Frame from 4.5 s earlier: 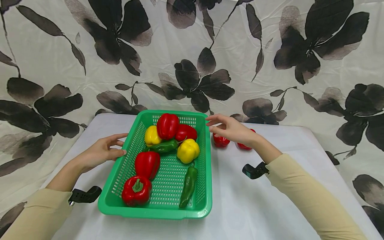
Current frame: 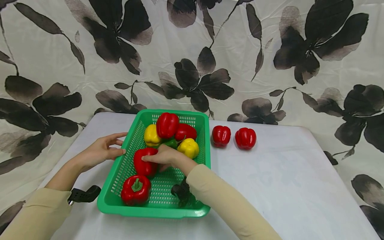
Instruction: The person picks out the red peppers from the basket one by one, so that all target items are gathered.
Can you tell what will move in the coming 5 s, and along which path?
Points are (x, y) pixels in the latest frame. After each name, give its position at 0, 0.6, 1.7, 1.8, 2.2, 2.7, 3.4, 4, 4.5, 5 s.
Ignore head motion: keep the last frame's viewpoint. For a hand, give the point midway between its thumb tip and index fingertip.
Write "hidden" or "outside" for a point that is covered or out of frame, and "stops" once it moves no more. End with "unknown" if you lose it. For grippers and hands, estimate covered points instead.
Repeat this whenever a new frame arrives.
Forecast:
red bell pepper: (146, 162) (147, 156) (151, 149) (154, 148) (164, 142) (181, 131) (201, 124) (218, 130) (224, 139) (224, 148)
right hand: (144, 157) (147, 147) (149, 141) (151, 139) (161, 134) (178, 124) (199, 117) (216, 123) (224, 132) (224, 143)

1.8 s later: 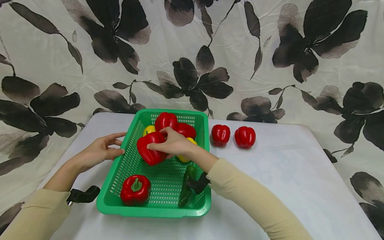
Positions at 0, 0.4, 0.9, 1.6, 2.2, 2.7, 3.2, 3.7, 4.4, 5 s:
red bell pepper: (152, 148) (163, 142) (180, 131) (200, 123) (217, 129) (223, 138) (224, 147) (222, 155) (222, 159) (222, 159)
right hand: (150, 139) (160, 133) (177, 123) (198, 116) (215, 122) (223, 131) (223, 142) (221, 150) (220, 153) (220, 154)

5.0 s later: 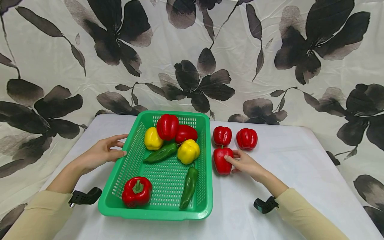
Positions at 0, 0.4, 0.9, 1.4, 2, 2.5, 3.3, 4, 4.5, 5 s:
right hand: (221, 155) (222, 155) (221, 155) (225, 151) (227, 142) (219, 138) (194, 131) (168, 139) (155, 151) (143, 166)

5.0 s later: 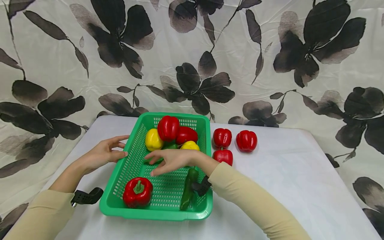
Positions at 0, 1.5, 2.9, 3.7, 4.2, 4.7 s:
red bell pepper: (138, 193) (138, 192) (144, 173) (156, 158) (176, 147) (201, 138)
right hand: (144, 166) (132, 187) (141, 170) (153, 154) (173, 142) (198, 133)

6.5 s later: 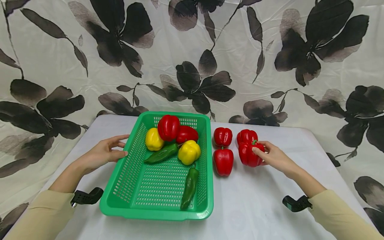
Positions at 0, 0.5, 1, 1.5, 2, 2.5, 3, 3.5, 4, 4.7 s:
red bell pepper: (251, 153) (252, 161) (250, 164) (250, 162) (251, 162) stops
right hand: (248, 146) (247, 153) (245, 154) (249, 153) (250, 154) (251, 155) (251, 155) (255, 147) (251, 135) (228, 124)

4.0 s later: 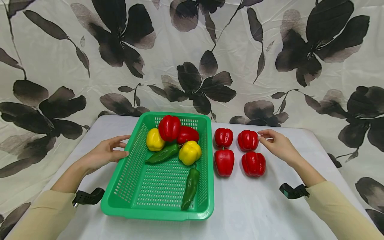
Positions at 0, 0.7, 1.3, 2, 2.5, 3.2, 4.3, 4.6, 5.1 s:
right hand: (252, 136) (229, 124) (209, 117) (186, 116) (177, 116) (170, 117) (162, 122) (163, 121) (162, 118)

